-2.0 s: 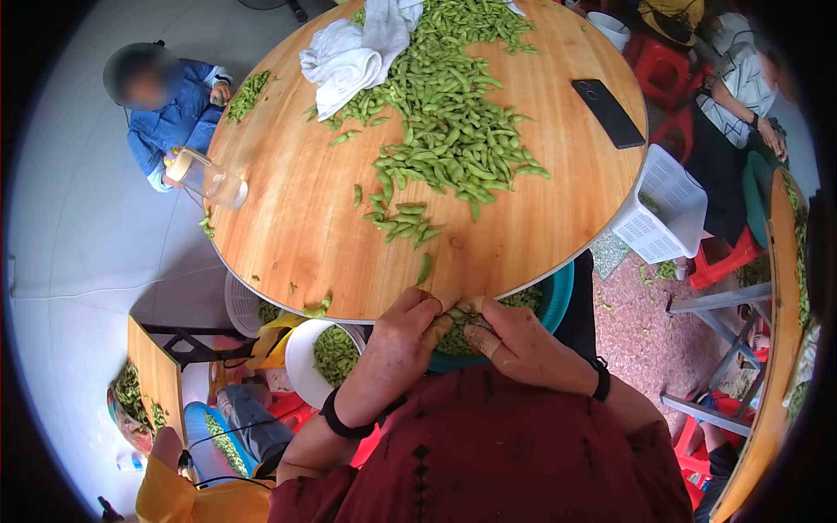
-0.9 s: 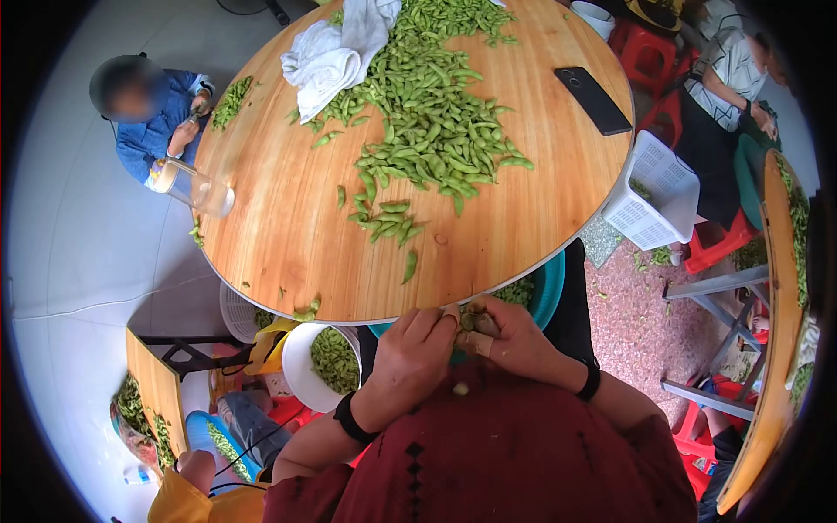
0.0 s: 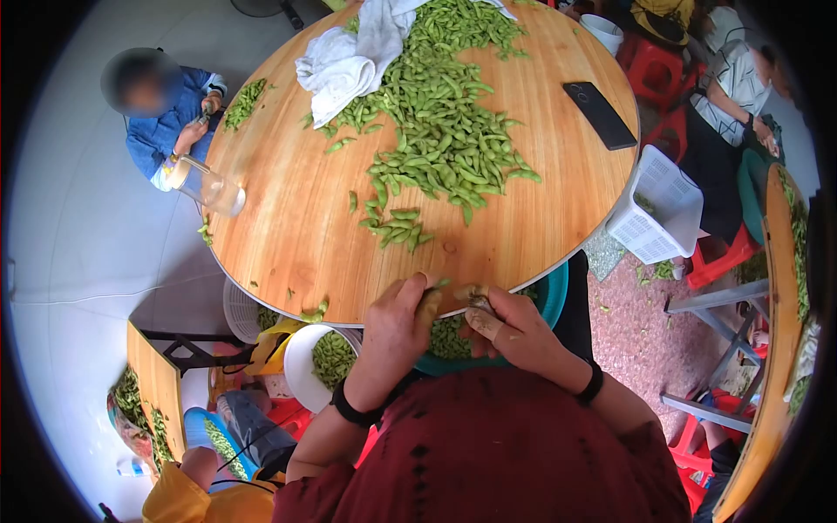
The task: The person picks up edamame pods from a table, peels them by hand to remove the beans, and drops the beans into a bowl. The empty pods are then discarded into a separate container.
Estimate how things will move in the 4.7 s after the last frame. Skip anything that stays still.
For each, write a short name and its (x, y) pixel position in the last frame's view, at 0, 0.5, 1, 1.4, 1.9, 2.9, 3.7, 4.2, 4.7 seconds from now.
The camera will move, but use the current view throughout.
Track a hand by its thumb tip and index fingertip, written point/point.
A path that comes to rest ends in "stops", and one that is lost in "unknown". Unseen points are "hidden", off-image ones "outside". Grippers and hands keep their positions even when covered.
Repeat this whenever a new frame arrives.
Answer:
green edamame pod: (437, 285) (460, 298) (466, 318) (461, 314) (479, 322) hidden hidden hidden hidden
green edamame pod: (404, 213) (404, 213) (404, 213) (404, 213) (404, 213) (425, 221) (486, 316) (473, 312) (481, 317)
small metal peeling blade: (479, 302) (478, 302) (490, 330) (485, 320) (494, 316) (500, 306) (498, 318) stops
left hand: (424, 302)/(435, 282) (444, 317)/(461, 274) (458, 324)/(468, 298) (449, 317)/(457, 309) (466, 334)/(462, 329) (415, 238)/(419, 220) (461, 329)/(481, 292) (458, 323)/(462, 304) (459, 337)/(464, 320)
right hand: (473, 313)/(465, 310) (472, 315)/(461, 307) (479, 323)/(466, 323) (477, 327)/(472, 327) (486, 324)/(491, 310) (492, 318)/(487, 307) (487, 326)/(472, 316) (478, 318)/(467, 317) (475, 332)/(488, 308)

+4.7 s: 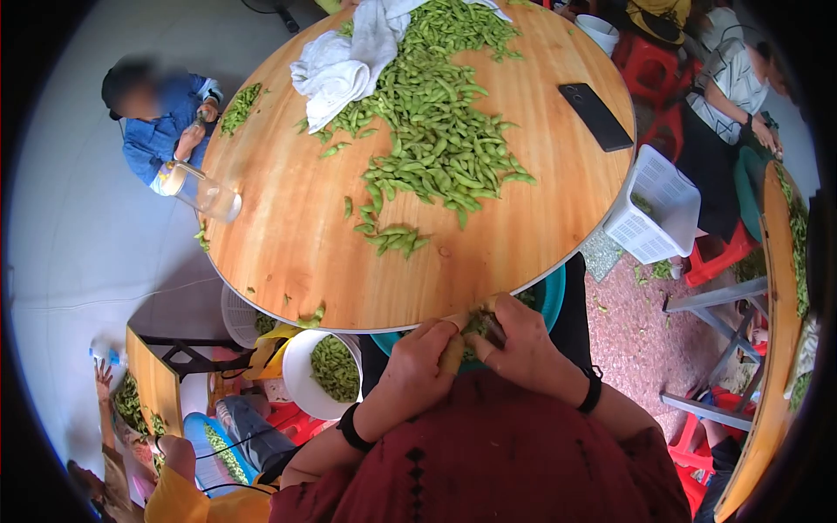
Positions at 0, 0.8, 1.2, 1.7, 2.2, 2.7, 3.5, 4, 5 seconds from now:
green edamame pod: (476, 323) (311, 301) stops
green edamame pod: (348, 207) (348, 207) (342, 212) (461, 301) (476, 317) (465, 323) (458, 319) (459, 336) hidden
small metal peeling blade: (493, 328) (477, 340) (485, 338) (474, 312) (486, 320) (484, 330) (476, 329) (490, 320) (481, 335)
left hand: (455, 342)/(460, 326) (310, 255)/(309, 246) (328, 221)/(341, 208) (441, 304)/(455, 287) (451, 319)/(470, 292) (450, 338)/(453, 310) (445, 317)/(453, 312) (456, 344)/(457, 318) (354, 215)/(366, 203)
right hand: (471, 337)/(483, 313) (476, 350)/(476, 340) (476, 347)/(476, 339) (468, 321)/(457, 310) (478, 327)/(466, 316) (477, 329)/(464, 327) (470, 338)/(470, 324) (466, 341)/(467, 327) (469, 345)/(471, 341)

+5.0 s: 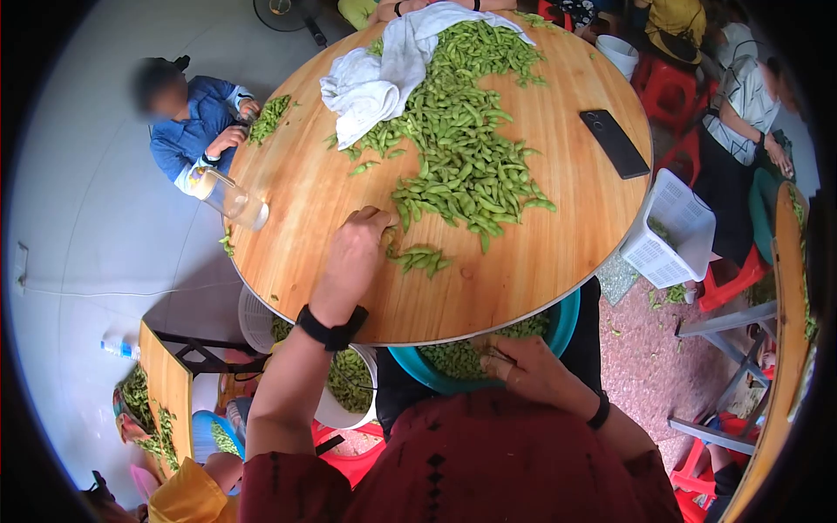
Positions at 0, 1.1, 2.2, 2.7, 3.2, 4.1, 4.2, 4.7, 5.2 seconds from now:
green edamame pod: (391, 231) (470, 340) (475, 351) (335, 286) (327, 290) (313, 296) stops
green edamame pod: hidden (393, 239) (393, 239) (393, 239) (397, 235) (469, 325) (470, 328) (476, 347) (485, 342)
small metal peeling blade: (497, 353) hidden (495, 356) (494, 358) (492, 355) (485, 332) (485, 335) (491, 350) (499, 342)
left hand: (382, 233)/(394, 222) (460, 345)/(467, 327) (467, 359)/(473, 350) (338, 290)/(336, 275) (393, 247)/(389, 234) (456, 330)/(467, 315) (457, 334)/(464, 321) (461, 358)/(466, 347) (468, 359)/(467, 348)
right hand: (485, 362)/(487, 358) (481, 357)/(482, 344) (479, 362)/(484, 354) (488, 368)/(498, 357) (484, 364)/(483, 352) (483, 343)/(480, 327) (482, 346)/(483, 329) (484, 360)/(484, 356) (485, 350)/(489, 336)

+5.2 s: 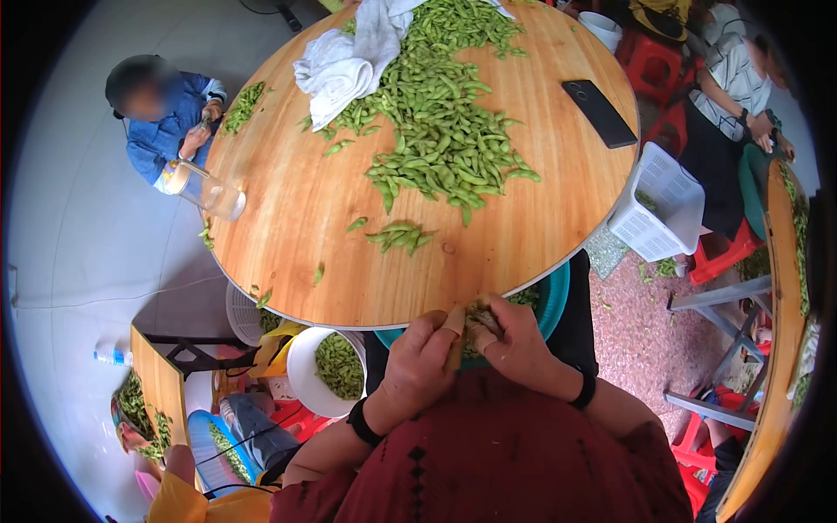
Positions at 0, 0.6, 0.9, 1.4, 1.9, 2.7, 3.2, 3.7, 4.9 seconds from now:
green edamame pod: (471, 320) (324, 272) (311, 266) stops
green edamame pod: hidden hidden (376, 232) (444, 309) (457, 321) (461, 304) (319, 262) (307, 230) (307, 230)
green edamame pod: hidden hidden hidden hidden hidden hidden hidden (397, 221) (465, 311)
small metal peeling blade: (487, 320) (482, 330) (476, 335) (464, 315) (470, 310) (478, 304) (477, 331) (480, 326) (485, 328)
left hand: (454, 339)/(453, 328) (347, 301)/(349, 286) (371, 250)/(375, 231) (428, 314)/(435, 295) (445, 334)/(446, 322) (447, 314)/(445, 308) (341, 293)/(344, 267) (389, 233)/(394, 215) (454, 326)/(459, 296)
right hand: (472, 329)/(476, 314) (479, 335)/(485, 324) (470, 344)/(474, 331) (460, 326)/(448, 309) (476, 333)/(472, 316) (466, 316)/(461, 302) (466, 337)/(472, 335) (469, 334)/(464, 329) (476, 316)/(465, 318)

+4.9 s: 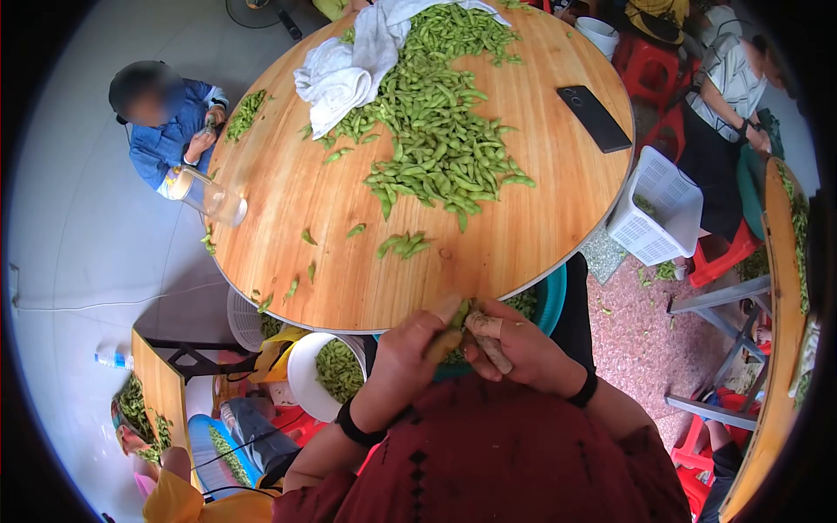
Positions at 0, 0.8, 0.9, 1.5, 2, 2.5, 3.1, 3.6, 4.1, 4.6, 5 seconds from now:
green edamame pod: (460, 314) (463, 321) (462, 323) (462, 319) (376, 312) (302, 303) stops
green edamame pod: hidden hidden hidden hidden hidden (390, 265) (444, 312) (462, 350) (466, 342) (448, 331) (468, 344)
small metal peeling blade: (480, 331) (472, 328) (472, 329) (474, 326) (458, 338) (470, 313) (462, 318) (494, 353) (495, 334) (496, 315) (491, 321)
left hand: (450, 328)/(455, 299) (451, 340)/(451, 330) (451, 342)/(450, 329) (457, 345)/(457, 332) (353, 268)/(359, 255) (387, 284)/(392, 261) (433, 315)/(438, 289) (453, 351)/(465, 324) (455, 345)/(461, 327) (451, 338)/(454, 306) (463, 348)/(470, 325)
right hand: (471, 318)/(460, 321) (463, 335)/(470, 313) (464, 334)/(472, 313) (468, 330)/(466, 317) (458, 344)/(462, 334) (463, 326)/(453, 301) (459, 331)/(463, 316) (472, 339)/(455, 347) (468, 346)/(475, 335) (482, 324)/(485, 318) (468, 341)/(472, 337)

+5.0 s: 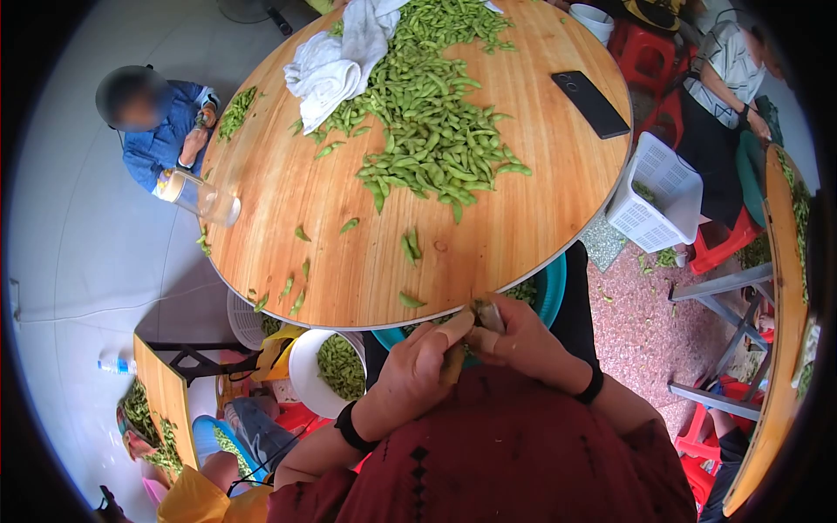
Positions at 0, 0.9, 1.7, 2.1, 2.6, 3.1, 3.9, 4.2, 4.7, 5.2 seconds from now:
green edamame pod: (464, 340) (429, 331) (449, 328) (455, 366) (460, 330) (357, 304) (325, 245) stops
green edamame pod: (412, 301) (412, 301) (412, 301) (412, 301) (412, 301) (412, 301) (449, 309) (449, 313) (450, 314) (455, 316)
small metal peeling blade: (488, 315) (493, 313) (483, 337) (478, 351) (477, 328) (475, 337) (464, 323) (465, 323) (469, 318) (473, 312)
left hand: (460, 344)/(466, 320) (443, 335)/(438, 299) (434, 338)/(431, 324) (437, 366)/(441, 354) (450, 348)/(450, 337) (355, 321)/(349, 305) (434, 319)/(443, 297) (431, 324)/(442, 301) (437, 330)/(437, 318) (439, 331)/(439, 321)
right hand: (464, 336)/(469, 331) (480, 319)/(475, 311) (461, 349)/(456, 330) (462, 360)/(467, 373) (466, 346)/(464, 340) (469, 346)/(472, 332) (456, 333)/(458, 327) (462, 335)/(464, 325) (472, 331)/(465, 311) (458, 330)/(453, 339)

